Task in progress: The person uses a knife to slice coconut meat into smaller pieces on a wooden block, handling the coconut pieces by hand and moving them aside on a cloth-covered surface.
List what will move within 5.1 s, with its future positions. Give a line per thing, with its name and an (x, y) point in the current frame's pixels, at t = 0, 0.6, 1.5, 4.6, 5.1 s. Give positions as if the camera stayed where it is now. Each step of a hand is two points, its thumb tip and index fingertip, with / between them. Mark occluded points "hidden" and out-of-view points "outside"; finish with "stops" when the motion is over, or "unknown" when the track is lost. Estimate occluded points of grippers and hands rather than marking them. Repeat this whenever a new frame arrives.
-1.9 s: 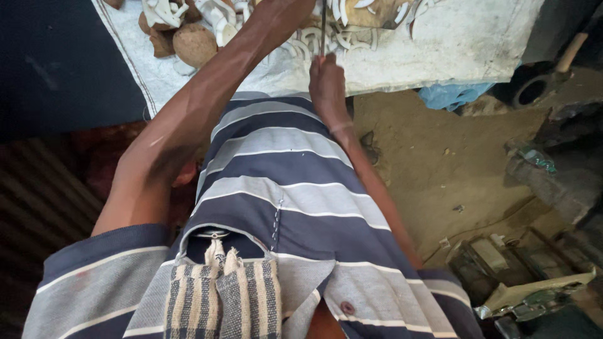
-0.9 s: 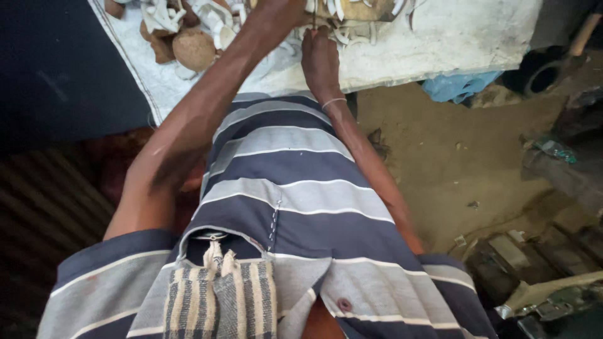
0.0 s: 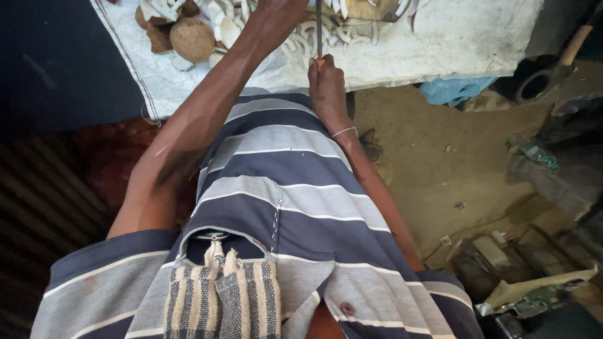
long knife with orange handle: (319, 33) (320, 33) (324, 35) (430, 32) (405, 26)
left hand: (312, 15)/(304, 3) (304, 17)/(302, 7) (304, 16)/(303, 17) (337, 93)/(354, 57) (367, 4)/outside
right hand: (313, 60)/(318, 65) (313, 56)/(319, 62) (312, 55)/(319, 59) (394, 92)/(391, 102) (377, 80)/(375, 88)

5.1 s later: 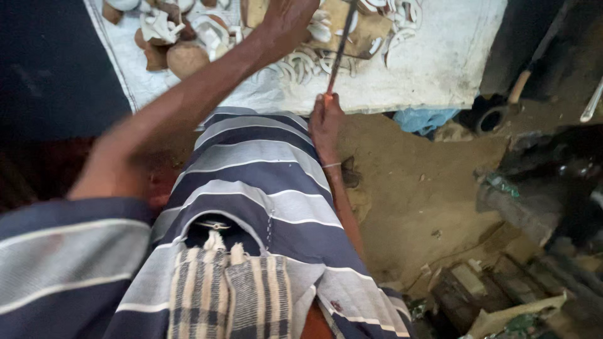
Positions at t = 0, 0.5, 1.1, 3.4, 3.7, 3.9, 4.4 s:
long knife with orange handle: (340, 52) (317, 52) (322, 50) (394, 116) (386, 101) (364, 63) (323, 46)
left hand: (311, 34)/outside (308, 38)/(313, 15) (301, 33)/(307, 26) unknown
right hand: (319, 95)/(318, 103) (307, 86)/(311, 91) (315, 73)/(319, 79) (356, 145)/(349, 150) (351, 135)/(346, 140) (335, 115)/(333, 119) (316, 85)/(319, 86)

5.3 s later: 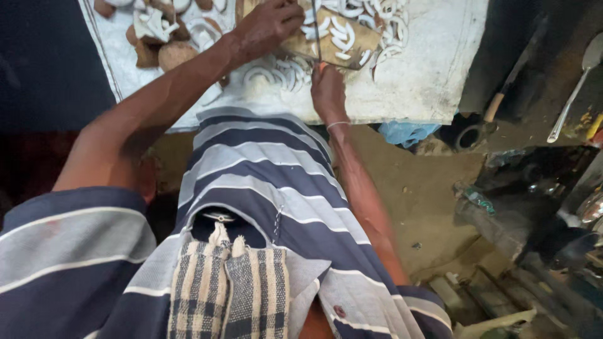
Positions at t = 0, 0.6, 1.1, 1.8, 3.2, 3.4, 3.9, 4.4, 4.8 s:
long knife with orange handle: (317, 30) (341, 30) (324, 41) (363, 19) (315, 17) (317, 18) (302, 19) (303, 27) (284, 25)
brown-skinned coconut half: (177, 57) (177, 57) (177, 57) (177, 57) (170, 35) (227, 18) outside outside (271, 3)
left hand: (289, 32)/(298, 20) (304, 24)/(300, 12) unknown
right hand: (315, 66)/(319, 76) (321, 65)/(317, 83) (333, 88)/(336, 95) (345, 67)/(343, 77) (307, 63)/(308, 67) (309, 63)/(309, 66) (298, 68)/(301, 69) (283, 72)/(285, 78) (270, 69)/(278, 74)

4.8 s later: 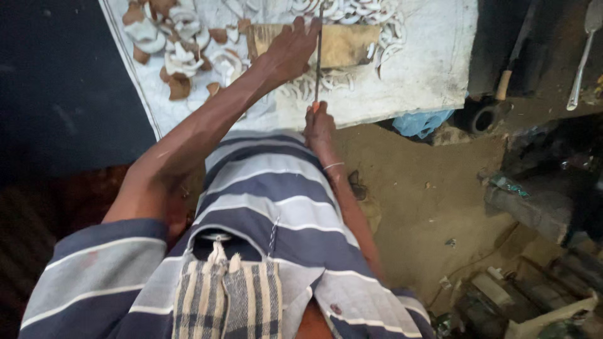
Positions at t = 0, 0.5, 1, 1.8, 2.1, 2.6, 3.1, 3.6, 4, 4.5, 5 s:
long knife with orange handle: (318, 61) (313, 57) (310, 55) (308, 49) (311, 67) (311, 48) (307, 65) (306, 48) (306, 66) (305, 52) (304, 72)
left hand: (305, 67)/(314, 18) (300, 59)/(302, 18) (295, 64)/(299, 19) (297, 72)/(299, 28) (294, 72)/(299, 29) (293, 71)/(308, 33) (294, 73)/(301, 32) stops
right hand: (310, 104)/(317, 106) (309, 102)/(317, 102) (308, 94)/(312, 100) (305, 98)/(310, 100) (307, 110)/(314, 113) (307, 84)/(309, 87) (305, 112)/(311, 114) (302, 85)/(304, 90) (302, 113)/(308, 117) (302, 86)/(306, 91) (302, 114)/(308, 119)

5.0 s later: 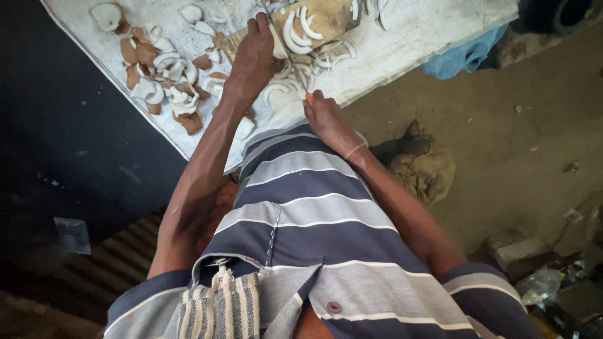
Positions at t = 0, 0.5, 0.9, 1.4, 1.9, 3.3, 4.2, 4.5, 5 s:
long knife with orange handle: (290, 58) (285, 36) (294, 61) (297, 68) (291, 57) (287, 40) (286, 44) (285, 55) (290, 54)
left hand: (282, 65)/(267, 22) (278, 64)/(267, 21) (281, 63)/(267, 22) (277, 64)/(268, 19) (277, 64)/(269, 21) (279, 63)/(264, 17) (278, 66)/(263, 17) (273, 64)/(260, 20) (275, 62)/(256, 15)
right hand: (306, 101)/(315, 103) (295, 75)/(303, 80) (309, 108)/(319, 109) (311, 110)/(321, 113) (301, 93)/(309, 93) (293, 73)/(300, 71) (295, 76)/(303, 75) (299, 95)/(308, 93) (298, 84)/(307, 88)

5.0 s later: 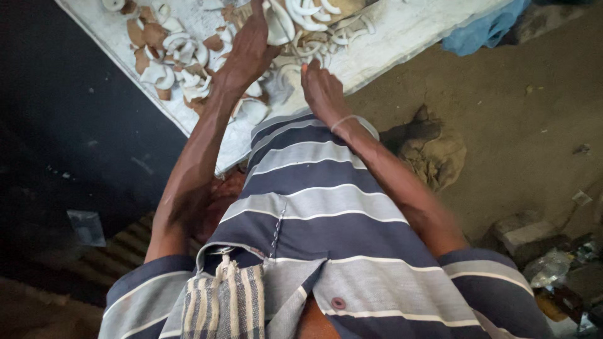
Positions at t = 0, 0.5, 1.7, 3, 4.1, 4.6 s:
long knife with orange handle: (294, 40) (289, 25) outside outside (347, 2) (348, 14)
brown-skinned coconut half: (278, 24) (274, 22) (301, 5) outside (307, 20) (285, 19)
left hand: (278, 49)/outside (280, 47)/outside (317, 32)/outside (324, 8)/outside (325, 35)/(295, 14) (307, 25)/(277, 15)
right hand: (302, 70)/(312, 75) (301, 55)/(310, 59) (374, 25)/(383, 24) (362, 23)/(372, 32) (357, 34)/(365, 39) (364, 50)/(373, 53)

